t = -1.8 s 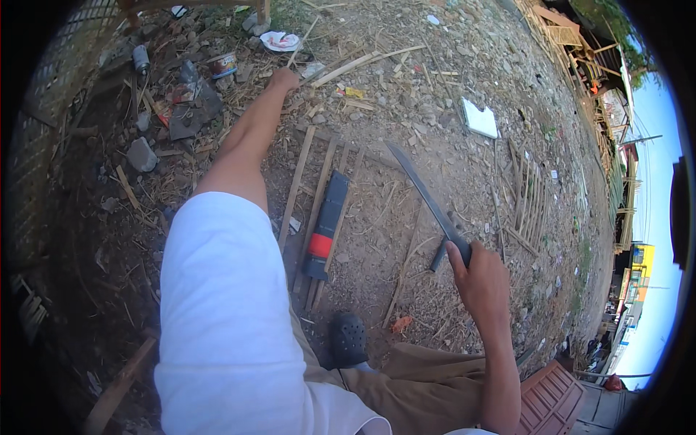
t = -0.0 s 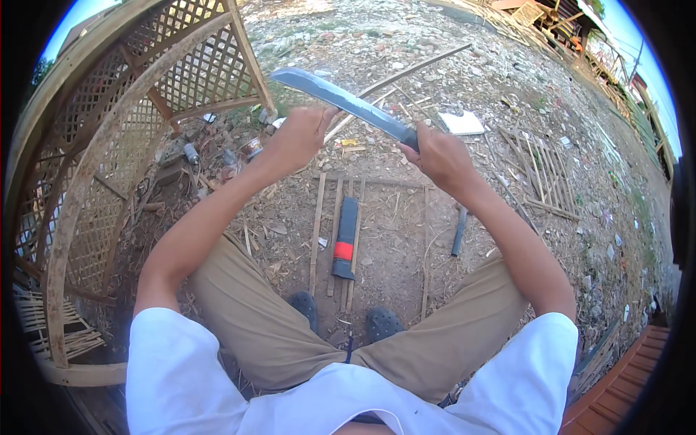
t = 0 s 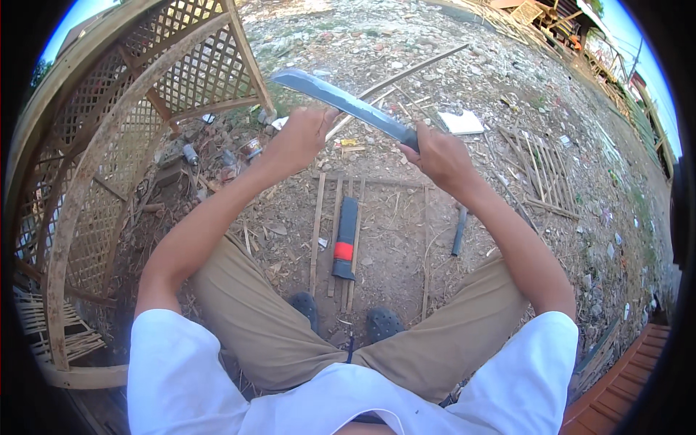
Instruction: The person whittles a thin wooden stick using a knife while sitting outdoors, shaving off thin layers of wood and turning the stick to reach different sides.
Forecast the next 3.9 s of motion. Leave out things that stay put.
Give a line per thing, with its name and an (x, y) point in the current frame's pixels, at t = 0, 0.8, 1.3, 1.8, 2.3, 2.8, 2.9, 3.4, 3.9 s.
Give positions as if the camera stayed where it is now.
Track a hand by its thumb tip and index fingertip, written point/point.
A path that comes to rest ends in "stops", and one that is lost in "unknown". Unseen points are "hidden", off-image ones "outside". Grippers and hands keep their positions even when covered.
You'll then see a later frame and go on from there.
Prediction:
machete with black handle: (357, 108) (357, 107) (460, 109) (409, 95) (360, 112) (344, 122) (343, 121) (455, 87) (382, 104)
thin wooden stick: (391, 79) (398, 97) (384, 124) (397, 110) (391, 90) (407, 92) (409, 94) (395, 136) (385, 103)
left hand: (339, 106)/(320, 125) (334, 126)/(322, 136) (331, 144)/(318, 155) (336, 140)/(321, 162) (330, 140)/(330, 160) (351, 143)/(328, 163) (352, 142)/(332, 165) (355, 164)/(336, 179) (345, 144)/(329, 161)
right hand: (400, 144)/(425, 143) (395, 138)/(418, 146) (469, 129)/(483, 146) (431, 122)/(451, 136) (395, 142)/(423, 138) (386, 156)/(415, 148) (390, 155)/(417, 148) (464, 116)/(479, 131) (414, 135)/(435, 141)

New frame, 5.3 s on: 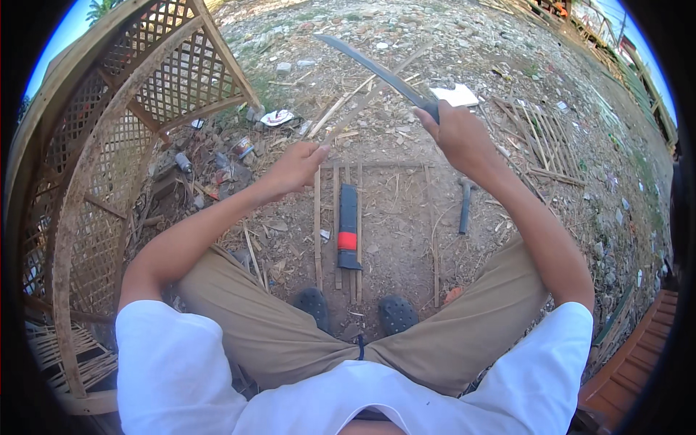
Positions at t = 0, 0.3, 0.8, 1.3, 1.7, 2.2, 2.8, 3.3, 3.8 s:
machete with black handle: (389, 77) (411, 65) (353, 95) (445, 73) (400, 92) (509, 124) (350, 186) stops
thin wooden stick: (372, 92) (361, 91) (371, 87) (357, 117) (350, 126) (345, 166) (360, 177) (364, 191) (367, 194)
left hand: (330, 145)/(316, 163) (319, 146)/(306, 169) (321, 144)/(302, 165) (312, 163)/(296, 182) (313, 161)/(298, 174) (329, 178)/(334, 186) (329, 173)/(316, 174) (319, 180)/(308, 178) (322, 185)/(311, 183)
right hand: (423, 110)/(446, 121) (439, 100)/(458, 113) (399, 125)/(423, 133) (457, 99)/(475, 114) (426, 119)/(443, 130) (502, 123)/(507, 137) (347, 222)/(353, 237) (349, 219)/(354, 234) (342, 219)/(350, 232)

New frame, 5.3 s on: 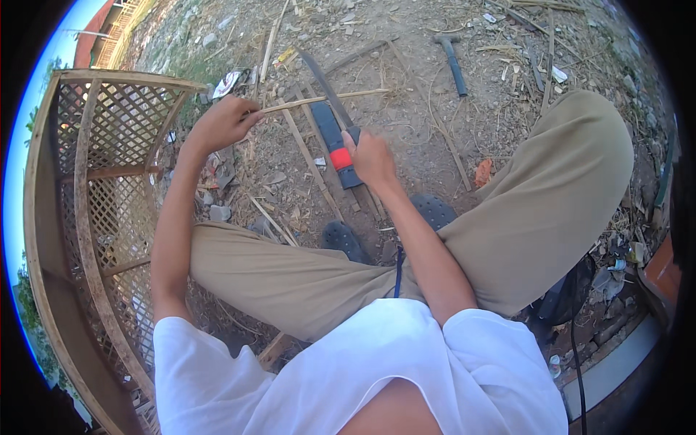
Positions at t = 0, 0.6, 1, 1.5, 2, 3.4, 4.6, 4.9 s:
machete with black handle: (334, 101) (393, 117) (295, 105) (280, 120) (283, 120) (286, 83) (274, 82) (293, 81)
thin wooden stick: (315, 100) (313, 96) (306, 99) (309, 109) (313, 111) (301, 86) (304, 79) (300, 80)
left hand: (262, 115)/(255, 114) (254, 109)/(249, 108) (255, 110)/(248, 107) (252, 125)/(251, 122) (255, 128)/(254, 125) (246, 35)/(260, 11) (234, 22)/(253, 10) (222, 26)/(240, 15)
right hand: (353, 133)/(369, 141) (381, 135)/(391, 147) (311, 137)/(326, 151) (297, 160)/(322, 161) (293, 154)/(312, 163) (302, 129)/(320, 146) (291, 122)/(309, 140) (302, 121)/(321, 137)

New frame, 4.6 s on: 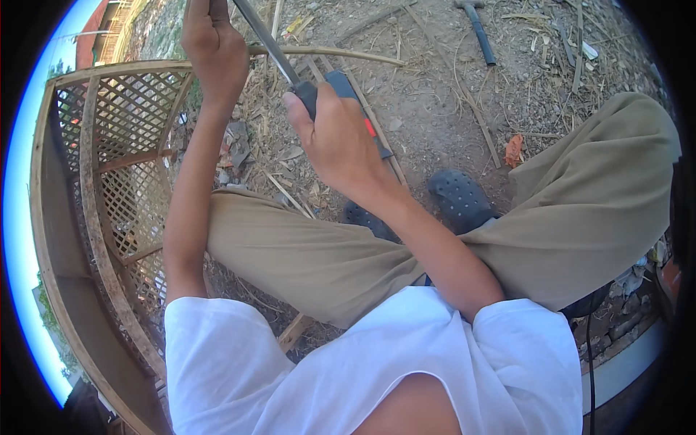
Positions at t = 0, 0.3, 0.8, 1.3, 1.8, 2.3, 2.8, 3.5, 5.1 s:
machete with black handle: (277, 55) (299, 53) (330, 9) outside (334, 19) (339, 35) (406, 85) (405, 80) (344, 54)
thin wooden stick: (311, 50) (308, 51) (302, 16) (320, 18) (319, 18) (327, 29) (328, 38) (322, 44) (321, 51)
left hand: outside (211, 3)/outside outside outside outside outside outside (253, 4)/(254, 9) (240, 27)/(234, 31)
right hand: (300, 98)/(322, 116) (313, 96)/(336, 112) (340, 41)/(351, 82) (349, 33)/(361, 77) (345, 48)/(357, 89) (353, 60)/(362, 97) (394, 88)/(396, 111) (399, 88)/(402, 109) (354, 84)/(365, 97)

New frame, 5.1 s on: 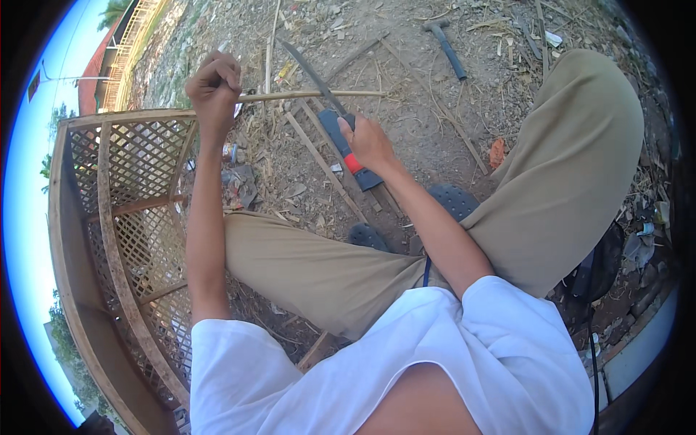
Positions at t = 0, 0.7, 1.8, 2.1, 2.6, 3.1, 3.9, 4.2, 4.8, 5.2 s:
machete with black handle: (327, 94) (343, 73) (391, 103) (277, 84) (363, 90) (295, 78) (343, 90) (343, 91) (356, 97) (389, 112)
thin wooden stick: (304, 95) (303, 84) (311, 81) (305, 84) (308, 80) (305, 77) (302, 82) (299, 84) (296, 90) (293, 88)
left hand: (235, 80)/(231, 84) (224, 55)/(224, 53) (231, 38)/(246, 51) (242, 30)/(251, 19) (239, 33)/(241, 10) (247, 22)/(238, 14) (233, 38)/(229, 24) (228, 46)/(226, 35) (224, 56)/(220, 44) (227, 52)/(227, 44)
right hand: (340, 119)/(352, 129) (348, 99)/(353, 121) (379, 116)/(384, 133) (295, 109)/(311, 138) (355, 109)/(364, 133) (304, 112)/(319, 129) (349, 114)/(355, 132) (342, 118)/(350, 134) (364, 123)/(371, 137) (387, 130)/(395, 145)

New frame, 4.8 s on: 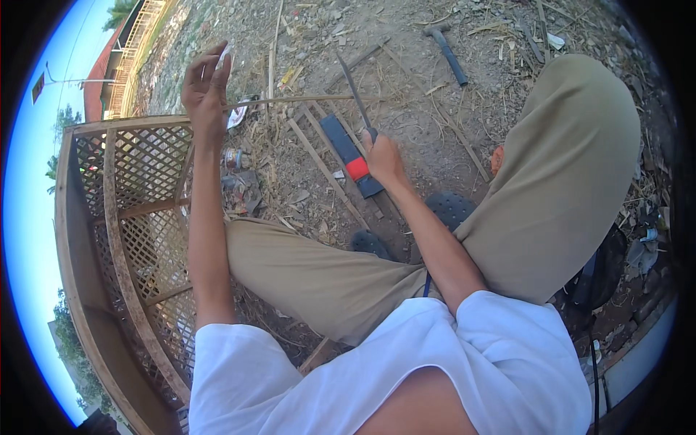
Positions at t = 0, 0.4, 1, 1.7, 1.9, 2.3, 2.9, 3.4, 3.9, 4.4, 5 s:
machete with black handle: (360, 103) (394, 118) (361, 106) (356, 103) (299, 95) (374, 103) (339, 100) (342, 104) (360, 74) (337, 88) (321, 86)
thin wooden stick: (298, 99) (294, 98) (289, 98) (293, 95) (291, 99) (292, 92) (291, 90) (297, 80) (315, 67) (308, 78) (314, 91)
left hand: (224, 66)/(219, 54) (226, 62)/(226, 54) (195, 64)/(215, 89) (214, 61)/(223, 92) (213, 67)/(221, 99) (204, 61)/(216, 92) (185, 62)/(218, 60) (200, 41)/(230, 43) (253, 12)/(248, 21) (258, 44)/(263, 35) (230, 36)/(245, 74)
right hand: (368, 130)/(375, 144) (391, 136)/(399, 151) (361, 120)/(368, 137) (358, 119)/(367, 142) (320, 128)/(337, 147) (376, 118)/(383, 140) (343, 114)/(363, 141) (347, 127)/(364, 147) (365, 102)/(382, 127) (341, 109)/(358, 136) (331, 109)/(347, 138)

